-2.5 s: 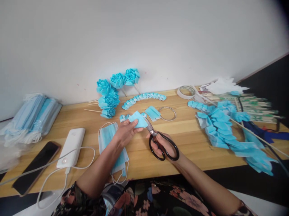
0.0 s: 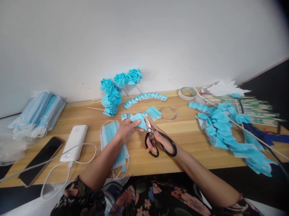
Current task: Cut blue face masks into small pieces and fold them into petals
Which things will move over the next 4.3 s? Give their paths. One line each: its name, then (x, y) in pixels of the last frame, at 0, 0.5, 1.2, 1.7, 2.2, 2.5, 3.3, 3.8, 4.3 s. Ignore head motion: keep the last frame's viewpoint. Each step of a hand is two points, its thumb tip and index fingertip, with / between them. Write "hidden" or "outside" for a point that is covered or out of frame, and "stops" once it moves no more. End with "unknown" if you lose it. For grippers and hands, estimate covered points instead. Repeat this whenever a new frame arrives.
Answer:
black-handled scissors: (156, 139) (157, 138) (157, 137) (156, 138) (157, 137) (158, 137) (161, 135) (174, 134) (173, 147)
left hand: (143, 121)/(144, 122) (143, 120)/(146, 120) (143, 121)/(144, 120) (142, 120)/(144, 122) (145, 122)/(145, 126) (145, 123)/(146, 126) (142, 121)/(143, 124) (137, 116)/(137, 117) (136, 115)/(137, 117)
right hand: (155, 132)/(144, 120) (159, 131)/(146, 120) (156, 132)/(146, 120) (161, 134)/(143, 124) (160, 133)/(147, 122) (159, 134)/(146, 122) (161, 133)/(148, 121) (194, 131)/(164, 127) (174, 155)/(163, 141)

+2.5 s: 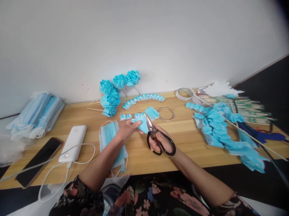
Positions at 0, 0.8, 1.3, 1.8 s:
black-handled scissors: (156, 136) (159, 134) (172, 133) (171, 146)
small cut piece of blue face mask: (141, 124) (139, 122) (133, 118) (133, 118)
left hand: (143, 122)/(145, 126) (140, 121)/(141, 123) (135, 116)/(135, 117) (134, 115)/(135, 117)
right hand: (157, 132)/(144, 121) (159, 132)/(146, 121) (189, 129)/(161, 126) (172, 153)/(161, 140)

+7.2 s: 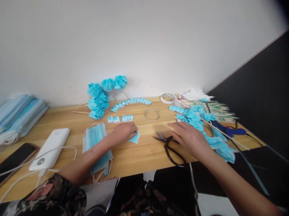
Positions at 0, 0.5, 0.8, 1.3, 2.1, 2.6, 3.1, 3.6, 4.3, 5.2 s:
black-handled scissors: (171, 147) (171, 147) (170, 145) (164, 138) stops
thin, nearly used-up roll of white tape: (152, 115) (160, 118) (163, 119) (163, 119) (163, 119) (163, 119) (157, 116) (138, 122) (139, 127) (138, 127)
left hand: (136, 132)/(135, 134) (136, 132)/(135, 135) (136, 132)/(135, 135) (124, 127)/(127, 128) (121, 125)/(124, 124) (132, 125)/(135, 123) (131, 122)/(134, 122) (132, 125)/(137, 127) (134, 130)/(137, 134) (133, 130)/(137, 133)
right hand: (172, 132)/(166, 126) (157, 124)/(153, 121) (171, 152)/(166, 143) (164, 135)/(160, 132) (134, 128)/(133, 130) (143, 118)/(143, 122) (160, 120)/(160, 123) (142, 118)/(142, 120) (142, 123)/(140, 125) (142, 122)/(140, 124)

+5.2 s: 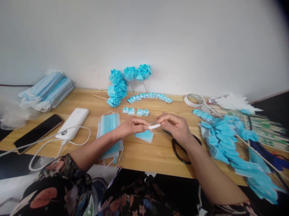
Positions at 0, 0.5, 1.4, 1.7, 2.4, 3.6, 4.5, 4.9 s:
black-handled scissors: (180, 147) (180, 147) (180, 143) (179, 141) (196, 150) (162, 143) (163, 143) (166, 153)
thin, nearly used-up roll of white tape: (154, 125) (155, 125) (151, 117) (150, 116) (148, 112) (154, 120) (155, 119) (152, 117)
left hand: (148, 128)/(151, 131) (150, 130)/(151, 131) (145, 118)/(148, 124) (145, 117)/(147, 124) (142, 114)/(147, 121) (148, 125)/(142, 132) (149, 125)/(148, 131) (145, 118)/(145, 125)
right hand: (160, 122)/(158, 123) (161, 122)/(158, 123) (180, 140)/(176, 135) (180, 146)/(177, 138) (185, 148)/(181, 130) (159, 135)/(145, 133) (156, 138)/(145, 135) (168, 155)/(147, 144)

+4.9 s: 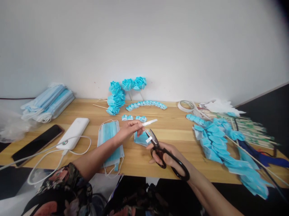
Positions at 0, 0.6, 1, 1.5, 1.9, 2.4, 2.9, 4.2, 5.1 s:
black-handled scissors: (163, 155) (160, 150) (160, 150) (162, 149) (155, 159) (161, 154) (160, 150) (161, 150) (161, 153)
left hand: (143, 124)/(144, 131) (145, 129)/(141, 138) (145, 132)/(142, 138) (146, 131)/(142, 139) (146, 126)/(147, 132) (143, 125)/(145, 133) (144, 128)/(141, 137) (146, 129)/(147, 134) (142, 126)/(141, 133)
right hand: (165, 155)/(146, 148) (159, 148)/(144, 146) (159, 146)/(145, 144) (156, 145)/(145, 143) (151, 166)/(140, 156) (161, 151)/(145, 149) (159, 145)/(143, 146) (156, 144)/(145, 146) (159, 149)/(146, 151)

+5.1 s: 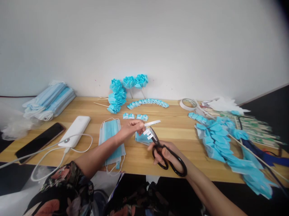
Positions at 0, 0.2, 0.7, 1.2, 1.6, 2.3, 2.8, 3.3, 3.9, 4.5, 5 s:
black-handled scissors: (163, 152) (163, 152) (161, 149) (160, 149) (162, 148) (162, 149) (161, 152) (160, 149) (160, 149) (161, 162) (232, 177)
thin, nearly used-up roll of white tape: (152, 123) (152, 123) (151, 122) (150, 122) (151, 121) (151, 120) (150, 121) (150, 121) (150, 121) (148, 118) (171, 127)
left hand: (144, 124)/(142, 132) (144, 124)/(142, 133) (143, 125)/(139, 134) (142, 126)/(141, 135) (143, 124)/(146, 130) (144, 125)/(145, 131) (142, 123)/(141, 131) (142, 123)/(137, 132) (142, 123)/(136, 132) (141, 120)/(143, 127) (171, 135)/(175, 135)
right hand: (162, 148)/(148, 149) (161, 147)/(147, 150) (159, 144)/(146, 148) (158, 144)/(144, 148) (160, 141)/(146, 146) (159, 143)/(146, 148) (157, 147)/(145, 151) (157, 143)/(145, 147) (155, 142)/(144, 147) (152, 173)/(146, 157) (242, 185)/(224, 160)

